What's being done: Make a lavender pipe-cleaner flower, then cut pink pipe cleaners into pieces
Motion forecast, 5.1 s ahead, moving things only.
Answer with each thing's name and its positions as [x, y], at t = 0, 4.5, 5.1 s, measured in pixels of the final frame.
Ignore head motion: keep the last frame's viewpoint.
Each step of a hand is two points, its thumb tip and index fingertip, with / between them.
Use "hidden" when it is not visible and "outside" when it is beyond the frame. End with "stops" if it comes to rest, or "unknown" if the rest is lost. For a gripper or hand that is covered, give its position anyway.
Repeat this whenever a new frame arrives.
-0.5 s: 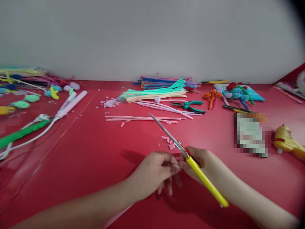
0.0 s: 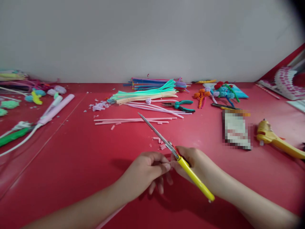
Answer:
yellow-handled scissors: [178, 158] hidden [213, 139]
small bunch of pink pipe cleaners: [119, 210] [129, 191] [130, 181]
left hand: [171, 165]/[171, 172] [154, 148]/[153, 158] [156, 145]/[156, 154]

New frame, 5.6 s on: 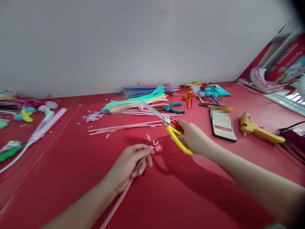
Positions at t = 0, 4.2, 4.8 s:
yellow-handled scissors: [169, 126] [175, 163] [168, 148]
small bunch of pink pipe cleaners: [127, 188] [124, 199] [158, 160]
left hand: [152, 149]/[153, 156] [150, 150]/[150, 162] [161, 160]/[161, 171]
right hand: [179, 136]/[179, 133] [184, 191]/[202, 189] [163, 161]/[165, 162]

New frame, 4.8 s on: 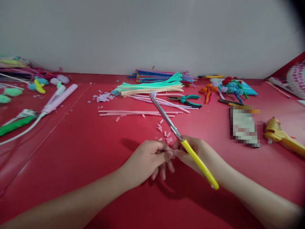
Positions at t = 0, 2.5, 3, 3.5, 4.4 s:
yellow-handled scissors: [183, 141] hidden [187, 155] [190, 145] [174, 152]
small bunch of pink pipe cleaners: [171, 151] [136, 178] [136, 178] [137, 176] [170, 159]
left hand: [174, 153]/[173, 163] [160, 139]/[162, 146] [160, 140]/[161, 147] [166, 141]/[168, 149] [171, 155]/[172, 169]

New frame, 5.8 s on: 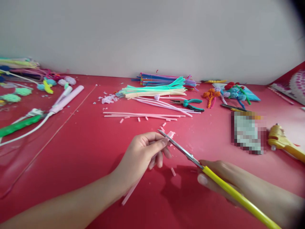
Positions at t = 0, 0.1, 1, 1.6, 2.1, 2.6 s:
yellow-handled scissors: [204, 169] [204, 169] [196, 163] [191, 159] [196, 154] [188, 156]
small bunch of pink pipe cleaners: [138, 182] [138, 182] [142, 173] [141, 175] [142, 177] [177, 157]
left hand: [167, 140]/[170, 147] [168, 141]/[171, 146] [166, 141]/[168, 147] [165, 143]/[167, 148] [171, 146]/[172, 155] [179, 160]/[180, 167]
right hand: [202, 180]/[202, 184] [203, 179]/[204, 187] [195, 177]/[206, 193] [195, 174]/[219, 189] [195, 167]/[211, 178] [182, 162]/[182, 163]

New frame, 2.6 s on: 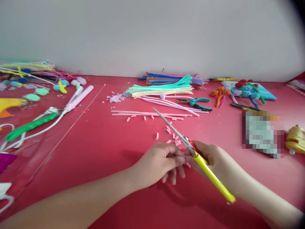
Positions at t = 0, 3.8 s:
yellow-handled scissors: [195, 155] [213, 170]
small bunch of pink pipe cleaners: [183, 156] [148, 172]
left hand: [186, 159]/[186, 167] [171, 140]/[174, 145]
right hand: [189, 162]/[189, 162] [209, 185]/[207, 185]

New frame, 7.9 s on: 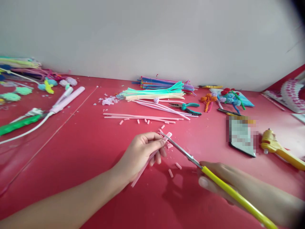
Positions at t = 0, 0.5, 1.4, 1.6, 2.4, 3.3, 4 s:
yellow-handled scissors: [203, 169] [199, 169] [192, 165] [190, 162] [188, 141] [196, 148] [199, 171]
small bunch of pink pipe cleaners: [149, 160] [147, 163] [144, 166] [145, 166] [153, 171] [160, 173] [150, 162]
left hand: [165, 140]/[166, 147] [163, 141]/[167, 146] [163, 144]/[165, 147] [163, 144]/[164, 148] [174, 154]/[175, 164] [178, 162]/[179, 172] [165, 143]/[167, 148]
right hand: [204, 183]/[209, 191] [198, 176]/[205, 193] [190, 189]/[206, 198] [192, 195]/[210, 194] [179, 151]/[188, 164] [183, 156]/[189, 166] [199, 184]/[207, 194]

